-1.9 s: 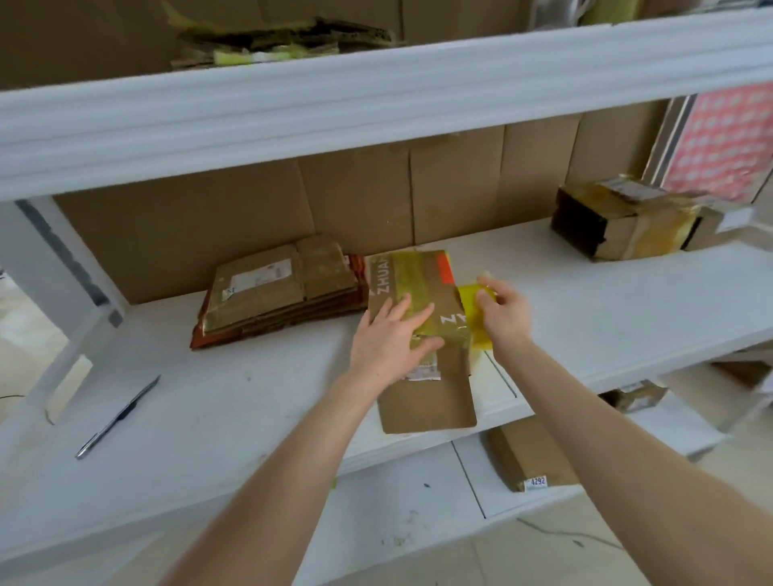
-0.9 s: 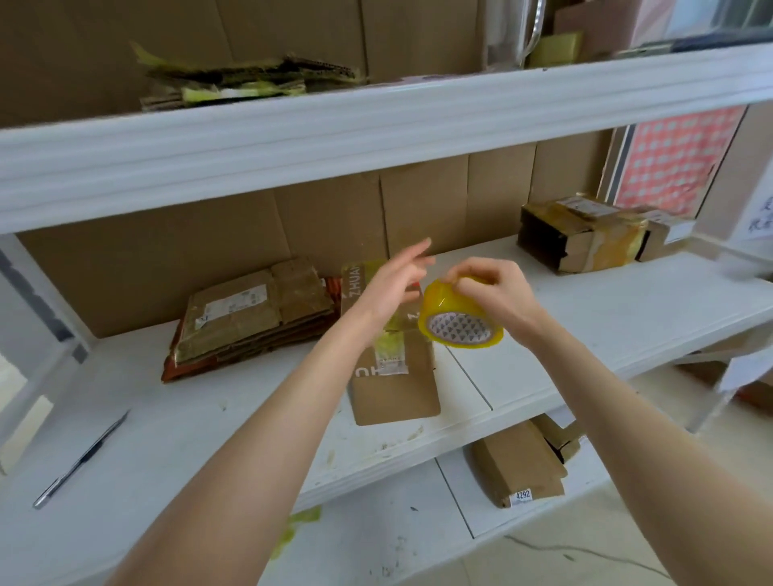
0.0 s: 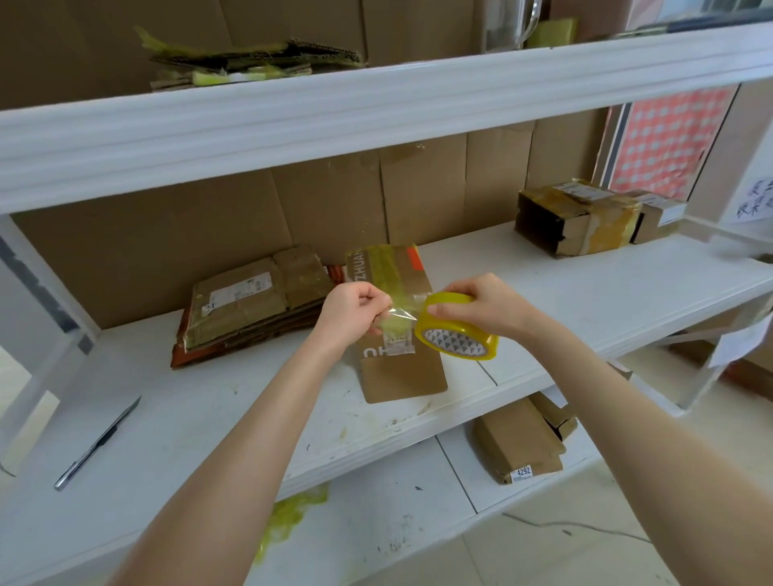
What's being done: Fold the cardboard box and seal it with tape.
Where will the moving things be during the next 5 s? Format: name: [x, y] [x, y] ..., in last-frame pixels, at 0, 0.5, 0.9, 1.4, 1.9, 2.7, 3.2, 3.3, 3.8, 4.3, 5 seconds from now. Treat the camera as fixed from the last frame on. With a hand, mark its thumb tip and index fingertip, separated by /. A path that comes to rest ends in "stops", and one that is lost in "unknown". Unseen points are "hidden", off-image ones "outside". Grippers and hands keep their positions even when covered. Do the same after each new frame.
brown ZHUAN cardboard box: [391, 308] [391, 308] [391, 308] [391, 308] [391, 308] [388, 305] [376, 312] [372, 315] [359, 314] [342, 314] [342, 314]
yellow tape roll: [455, 327] [451, 374] [465, 363] [474, 313] [452, 307] [445, 334] [434, 325] [429, 324] [409, 329] [381, 347] [362, 350]
slim metal utility knife: [98, 442] [98, 442] [98, 442] [98, 442] [98, 442] [98, 442] [98, 442] [98, 442] [98, 442] [98, 442] [179, 400]
left hand: [384, 298]/[388, 306] [357, 319]/[359, 333] [322, 312]/[328, 324] [338, 315]/[338, 314] [339, 314]/[338, 314] [351, 297]/[336, 287] [323, 313]/[318, 305] [319, 320]/[315, 310] [322, 329]/[297, 314] [247, 371]/[247, 349] [161, 412]/[179, 393]
right hand: [424, 308]/[435, 309] [454, 349]/[439, 346] [456, 336]/[446, 332] [460, 296]/[462, 292] [445, 292]/[443, 289] [428, 309]/[426, 308] [430, 309]/[423, 304] [428, 308]/[420, 303] [417, 317]/[405, 307] [386, 338]/[385, 325] [368, 340]/[370, 327]

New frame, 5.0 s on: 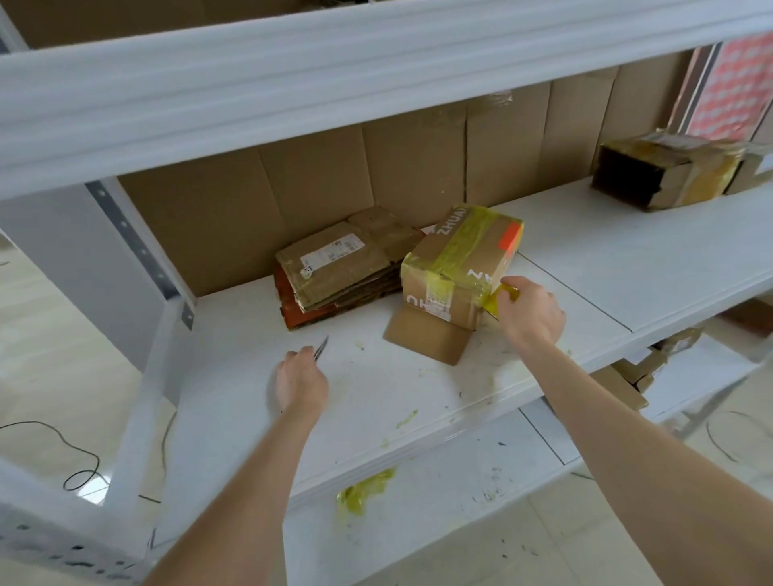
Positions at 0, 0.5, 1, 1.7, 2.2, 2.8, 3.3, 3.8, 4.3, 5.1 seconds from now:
brown ZHUAN cardboard box: [459, 268] [478, 256] [515, 256] [502, 259] [537, 253] [520, 262] [504, 255] [539, 242] stops
yellow tape roll: [500, 301] [530, 280] [584, 266] [589, 269] [598, 269] [610, 270] [591, 269] [589, 268] [595, 267] [589, 268]
slim metal utility knife: [314, 356] [428, 243] [487, 255] [536, 264] [567, 234] [545, 250] [530, 262] [543, 213] [568, 267] [576, 259]
left hand: [302, 368]/[310, 350] [423, 248]/[424, 248] [484, 251]/[480, 252] [532, 267]/[526, 268] [560, 238]/[557, 235] [545, 276]/[549, 257] [521, 272]/[524, 254] [536, 217]/[532, 213] [557, 277]/[559, 261] [554, 274]/[556, 264]
right hand: [512, 289]/[504, 278] [535, 269]/[523, 259] [566, 251]/[557, 249] [577, 261]/[572, 252] [577, 260]/[566, 258] [583, 266]/[574, 257] [573, 260]/[566, 251] [572, 252]/[562, 256] [579, 249]/[569, 255] [575, 249]/[562, 255]

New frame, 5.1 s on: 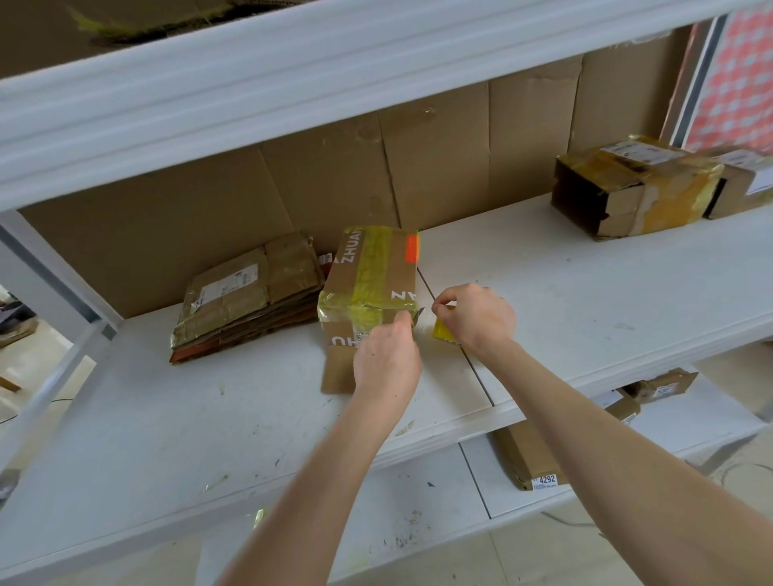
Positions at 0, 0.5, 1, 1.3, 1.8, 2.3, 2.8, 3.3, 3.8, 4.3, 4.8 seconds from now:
brown ZHUAN cardboard box: [370, 295] [354, 293] [352, 294] [352, 294] [352, 294] [352, 294] [352, 294] [352, 294] [365, 302] [363, 313] [372, 312]
yellow tape roll: [446, 326] [472, 332] [437, 328] [438, 329] [460, 330] [470, 319] [448, 307] [484, 331] stops
slim metal utility knife: [413, 320] [409, 339] [267, 338] [262, 361] [253, 384] stops
left hand: [391, 335]/[404, 321] [396, 344]/[398, 333] [260, 349]/[264, 339] [258, 369]/[253, 354] [447, 287]/[434, 280] [449, 289]/[453, 280] [426, 290]/[424, 284] [330, 302]/[330, 281] [348, 312]/[315, 290] [316, 332]/[303, 309] [320, 321]/[335, 326]
right hand: [443, 301]/[434, 305] [469, 294]/[457, 298] [433, 280]/[428, 284] [437, 281]/[433, 284] [454, 294]/[454, 285] [454, 308]/[464, 279] [440, 309]/[443, 281] [366, 316]/[377, 282] [384, 313]/[407, 286] [409, 317]/[417, 304] [413, 306]/[420, 317]

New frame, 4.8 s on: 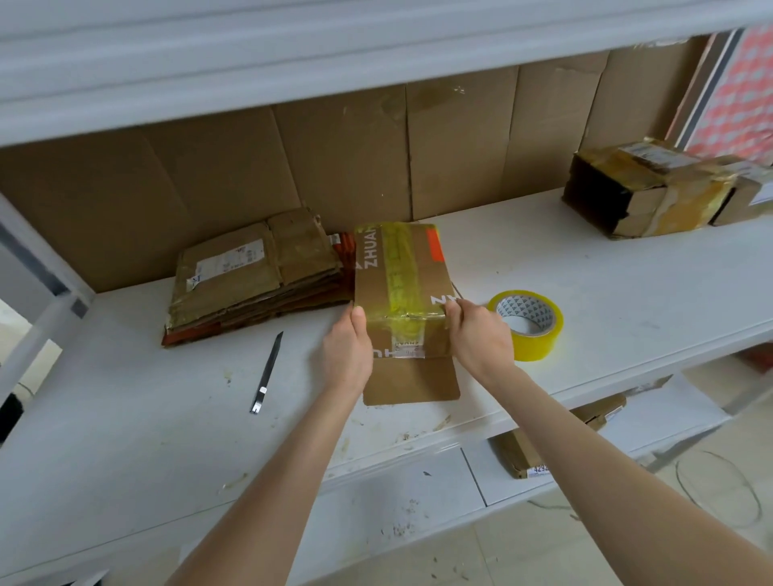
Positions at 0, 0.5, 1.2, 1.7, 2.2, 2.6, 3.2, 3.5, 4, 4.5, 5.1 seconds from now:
brown ZHUAN cardboard box: [405, 300] [408, 292] [419, 294] [403, 257] [475, 302] [434, 306] [432, 304] [432, 301] stops
yellow tape roll: [525, 325] [535, 314] [583, 309] [583, 309] [583, 309] [583, 309] [559, 307] [538, 277] [518, 266] [542, 304] [568, 339]
left hand: [351, 306]/[360, 313] [460, 301]/[404, 269] [400, 301]/[351, 282] [323, 173]/[303, 139] [445, 269]/[400, 253] [412, 302]/[407, 277] [441, 321]/[448, 288] [445, 321]/[446, 279] [455, 246]/[451, 254] [390, 250]/[394, 260] [344, 274]/[348, 280]
right hand: [454, 295]/[453, 307] [508, 333]/[494, 306] [478, 249]/[489, 249] [488, 223]/[497, 229] [514, 284]/[536, 292] [472, 295]/[485, 290] [548, 327]/[535, 307] [525, 282]/[522, 261] [487, 255]/[484, 232] [496, 278]/[505, 292] [509, 308]/[520, 311]

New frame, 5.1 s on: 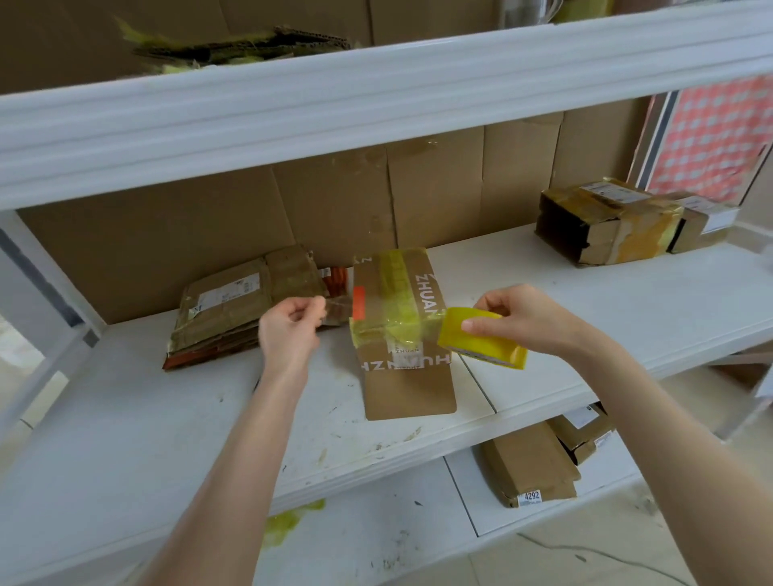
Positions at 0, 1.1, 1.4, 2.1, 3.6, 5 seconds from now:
brown ZHUAN cardboard box: [400, 320] [400, 320] [400, 320] [380, 319] [372, 317] [377, 314]
yellow tape roll: [482, 338] [475, 318] [463, 330] [451, 344] [427, 341] [461, 338]
slim metal utility knife: [256, 391] [256, 391] [256, 391] [256, 391] hidden [408, 313]
left hand: [320, 298]/[323, 302] [325, 329]/[329, 333] [338, 332]/[343, 336] [395, 342]/[404, 313] [275, 372]/[269, 360] [395, 318]/[397, 313]
right hand: [457, 322]/[470, 326] [467, 305]/[480, 302] [454, 316]/[466, 316] [437, 335]/[443, 331] [429, 332]/[435, 332] [451, 319]/[455, 318]

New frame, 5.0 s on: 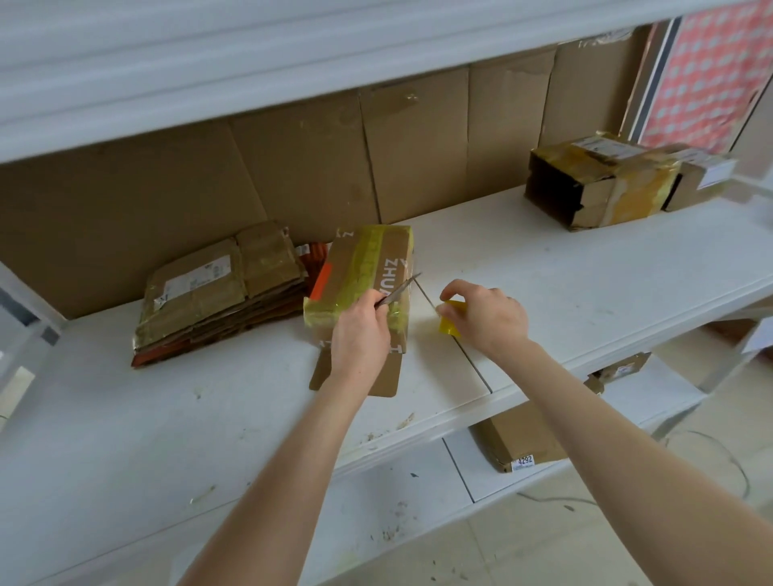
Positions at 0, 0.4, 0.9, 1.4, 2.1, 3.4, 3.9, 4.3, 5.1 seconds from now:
brown ZHUAN cardboard box: [360, 296] [362, 290] [369, 290] [374, 284] [348, 290] [348, 290] [348, 290] [356, 291] [378, 302]
yellow tape roll: [453, 318] [447, 315] [444, 319] [465, 313] [379, 305] [237, 368] [242, 389] stops
slim metal utility knife: [394, 294] [409, 311] [415, 319] [324, 348] [221, 382] [196, 415] stops
left hand: [380, 300]/[382, 294] [395, 330]/[403, 295] [397, 342]/[412, 319] [399, 348]/[416, 335] [211, 397]/[215, 388] [184, 367]/[183, 373] [253, 323]/[265, 303] [332, 303]/[300, 281] [334, 310]/[340, 330]
right hand: [441, 297]/[445, 295] [444, 292]/[441, 295] [446, 296]/[439, 301] [459, 284]/[463, 291] [354, 261]/[353, 269] [211, 377]/[201, 349] [327, 321]/[316, 298] [375, 314]/[397, 280] [416, 312]/[430, 305]

